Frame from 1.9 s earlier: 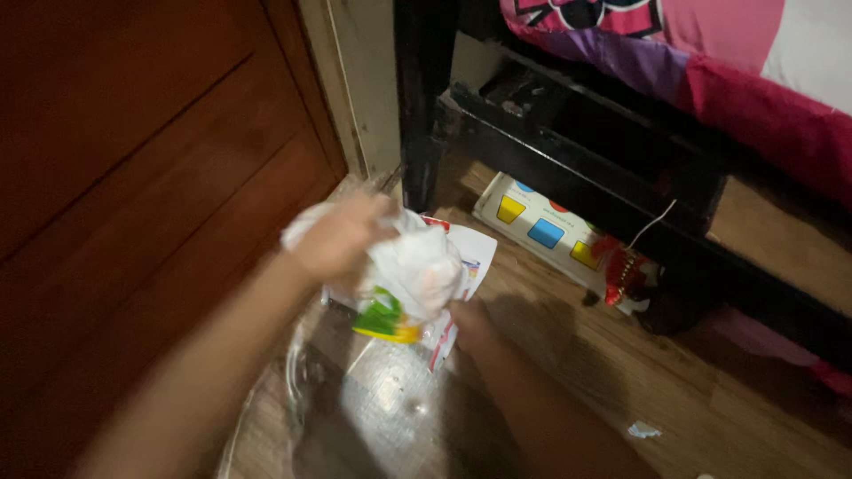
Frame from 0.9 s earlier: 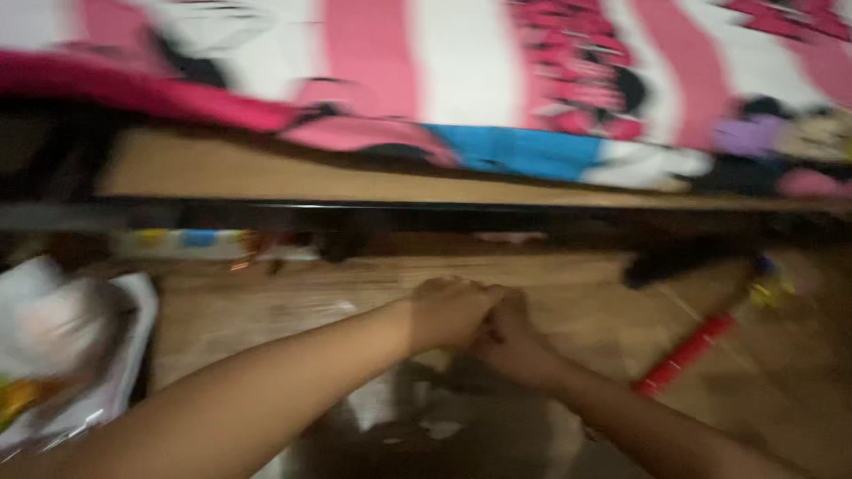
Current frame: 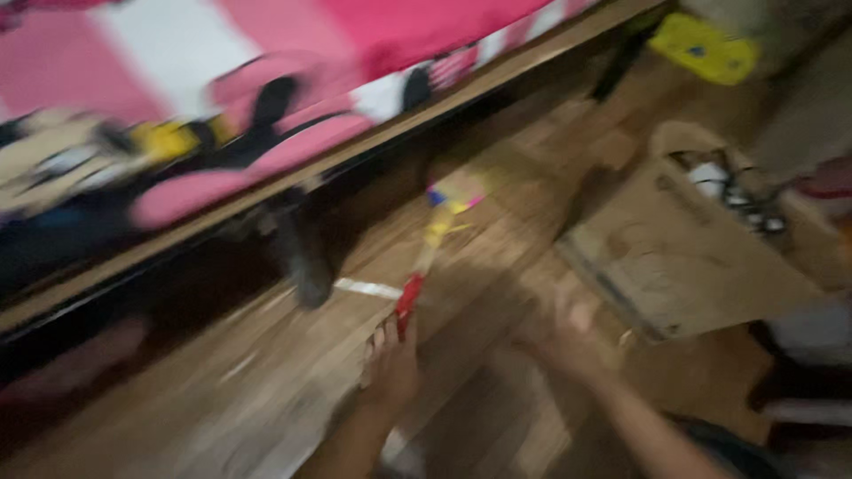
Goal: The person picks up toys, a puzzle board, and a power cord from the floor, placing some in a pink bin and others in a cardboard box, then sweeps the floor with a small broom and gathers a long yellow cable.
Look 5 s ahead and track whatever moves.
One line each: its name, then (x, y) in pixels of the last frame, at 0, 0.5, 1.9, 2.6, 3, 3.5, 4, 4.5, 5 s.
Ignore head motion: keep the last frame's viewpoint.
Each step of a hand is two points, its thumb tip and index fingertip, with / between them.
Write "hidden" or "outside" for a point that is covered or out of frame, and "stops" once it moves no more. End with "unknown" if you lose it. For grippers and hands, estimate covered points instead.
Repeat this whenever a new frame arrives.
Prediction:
small broom with red handle: (415, 282) (415, 282) (391, 297) (317, 264) (392, 283) (378, 203) (365, 306) (361, 197) (421, 251)
cardboard box containing cords: (692, 246) (644, 237) (627, 348) stops
left hand: (405, 354)/(406, 308) (489, 298)/(466, 252) (338, 429)/(323, 398) (311, 402)/(290, 353) (328, 411)/(312, 346) (390, 242)/(367, 210) (229, 450)/(257, 377) (381, 230)/(355, 203) (313, 360)/(345, 304)
right hand: (522, 350)/(527, 307) (604, 264)/(626, 239) (491, 391)/(475, 375) (472, 287)/(490, 228) (493, 304)/(513, 252) (498, 323)/(516, 271) (498, 326)/(513, 273) (494, 336)/(514, 286) (497, 345)/(512, 298)

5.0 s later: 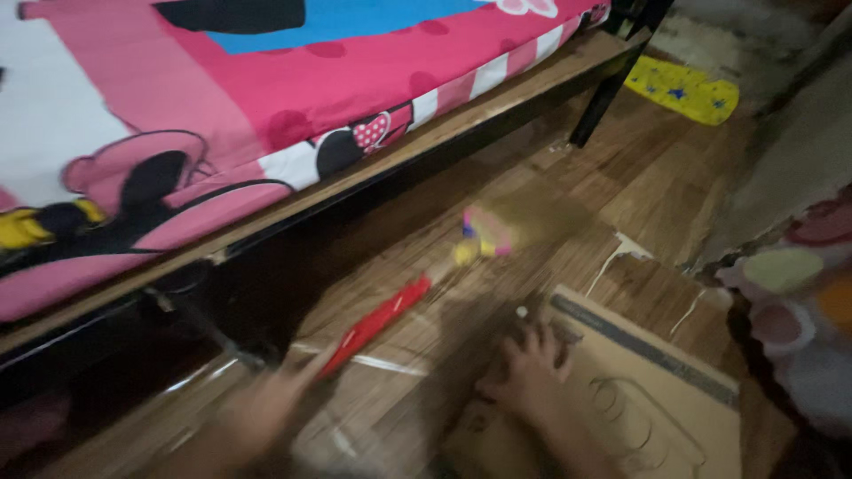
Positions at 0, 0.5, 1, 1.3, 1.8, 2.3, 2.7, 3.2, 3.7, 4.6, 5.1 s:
small broom with red handle: (415, 290) (329, 249) (347, 306) (360, 402) (412, 330) (421, 375) (370, 393) stops
cardboard box containing cords: (619, 399) (619, 399) (619, 399) (619, 399) (622, 358) (671, 381) (647, 316) (409, 240) (370, 218) (368, 220) (356, 225)
left hand: (288, 401)/(325, 345) (284, 375)/(276, 312) (227, 462)/(203, 411) outside/(286, 426) outside/(330, 442) outside/(341, 435) (318, 415)/(297, 355) (335, 338)/(308, 267) (345, 303)/(384, 259) (352, 325)/(361, 282) (314, 302)/(302, 254)
right hand: (481, 394)/(501, 342) (400, 310)/(439, 241) (425, 338)/(449, 282) (396, 336)/(421, 291) (567, 385)/(554, 391) (662, 344)/(654, 330) (664, 311)/(656, 283) (419, 218)/(411, 201) (434, 233)/(461, 212) (418, 296)/(422, 265) (362, 225)/(370, 203)

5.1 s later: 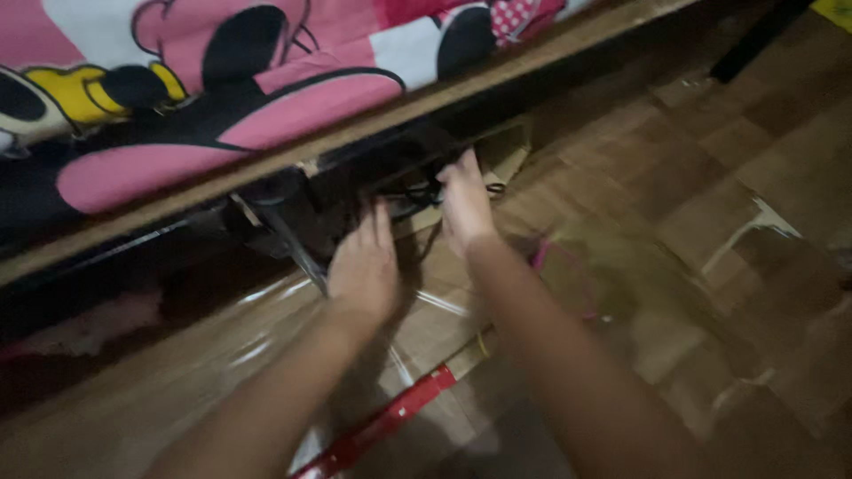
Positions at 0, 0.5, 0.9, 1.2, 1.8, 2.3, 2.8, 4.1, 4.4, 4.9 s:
small broom with red handle: (435, 382) (435, 382) (430, 335) (477, 270) (435, 331) outside outside (516, 403) (481, 416) (652, 317)
cardboard box containing cords: (446, 173) (404, 172) (446, 168) (446, 168) (446, 168) hidden hidden hidden hidden hidden
tiny white scrap: (606, 319) (606, 319) (606, 319) (606, 319) (633, 322) outside hidden hidden hidden hidden
left hand: (385, 266)/(375, 204) (391, 222)/(382, 176) (368, 386)/(376, 343) (442, 316)/(445, 273) (362, 384)/(391, 332) (298, 454)/(297, 420) outside outside outside (630, 415)/(629, 354)
right hand: (448, 172)/(458, 144) (408, 155)/(404, 150) (543, 349)/(562, 325) (604, 324)/(606, 305) (608, 318)/(623, 309) (329, 386)/(330, 375) outside/(40, 369) (478, 468)/(517, 403) outside outside

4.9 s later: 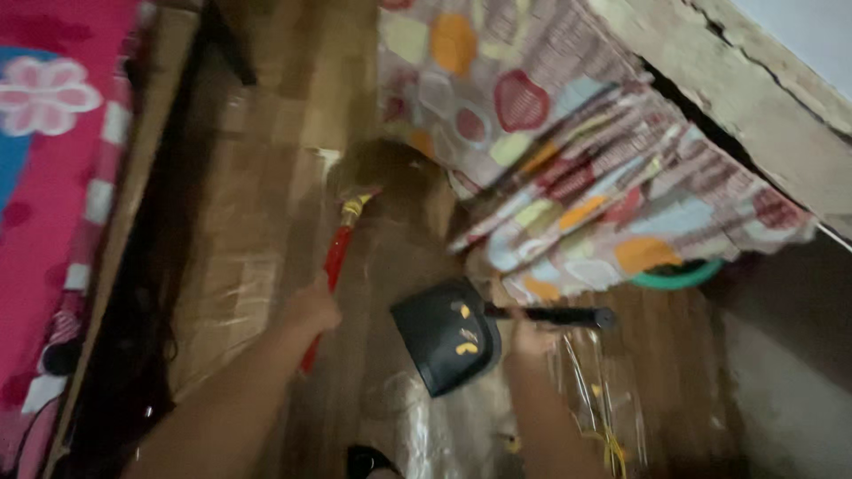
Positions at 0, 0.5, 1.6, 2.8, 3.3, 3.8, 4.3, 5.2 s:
small broom with red handle: (341, 239) (345, 202) (361, 267) (324, 294) (291, 355) (282, 345) (192, 286) (325, 311)
black long-handled dustpan: (446, 335) (419, 364) (359, 477) (383, 451) (373, 427) (359, 451) (341, 414) (385, 406)
left hand: (329, 312)/(321, 279) (277, 246)/(302, 219) (265, 270)/(316, 262) (189, 287)/(246, 265) (161, 320)/(224, 314) (174, 362)/(226, 337) (125, 318)/(163, 295) (187, 278)/(252, 269)
right hand: (517, 304)/(543, 304) (555, 430)/(557, 442) outside outside outside outside outside outside

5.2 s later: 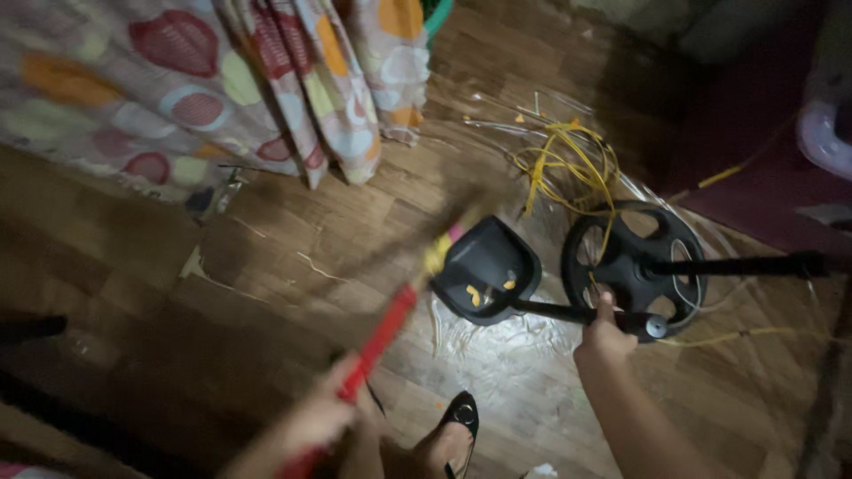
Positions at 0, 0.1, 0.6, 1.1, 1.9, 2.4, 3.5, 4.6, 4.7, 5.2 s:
small broom with red handle: (403, 299) (366, 244) (404, 227) (407, 207) (377, 100) stops
black long-handled dustpan: (486, 270) (487, 266) (490, 268) (498, 262) (527, 268) stops
long yellow cable: (570, 166) (570, 166) (570, 166) (570, 166) (570, 166) (570, 166) (572, 141) (619, 102) (623, 96) (577, 105)
left hand: (337, 421)/(341, 361) (308, 348)/(310, 290) (307, 300)/(335, 255) (311, 281)/(340, 241) (402, 133)/(412, 79) outside outside outside outside outside
right hand: (605, 296)/(609, 305) (605, 301)/(610, 309) (595, 309)/(598, 319) (605, 320)/(601, 339) (540, 153)/(555, 167) outside/(764, 30) outside outside outside outside

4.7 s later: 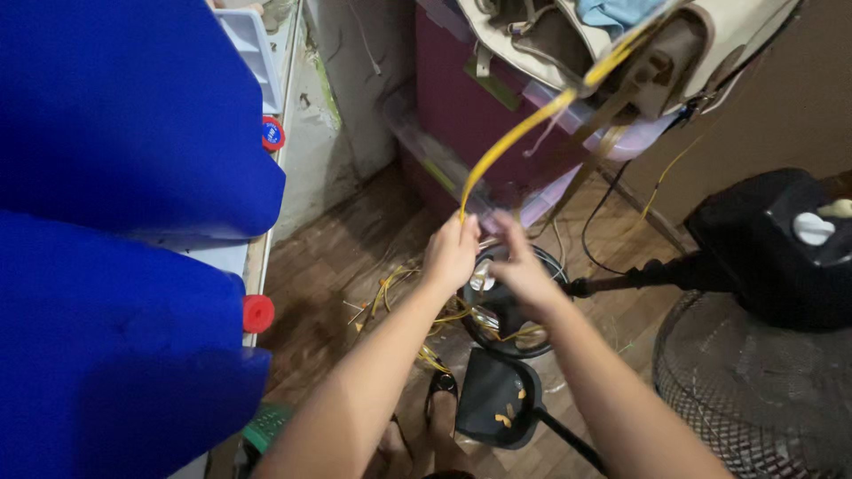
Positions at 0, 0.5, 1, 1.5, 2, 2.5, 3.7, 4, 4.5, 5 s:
long yellow cable: (415, 309) (397, 334) (387, 343) (380, 387) (432, 370) (417, 326) (425, 313) (430, 321) (468, 286) (465, 257)
left hand: (471, 216)/(474, 234) (446, 336)/(461, 302) (488, 285)/(488, 306) (456, 356)/(451, 368) (461, 269)/(460, 308) (476, 353)/(471, 381) (509, 329)/(489, 383) (453, 265)/(465, 346) (443, 323)/(434, 337) (548, 414)/(557, 416)
right hand: (491, 271)/(495, 217) (481, 264)/(471, 286) (445, 360)/(432, 339) (481, 263)/(454, 269) (452, 352)/(444, 358) (495, 259)/(474, 287) (510, 340)/(508, 289) (467, 378)/(473, 352) (515, 331)/(506, 316) (587, 400)/(557, 348)

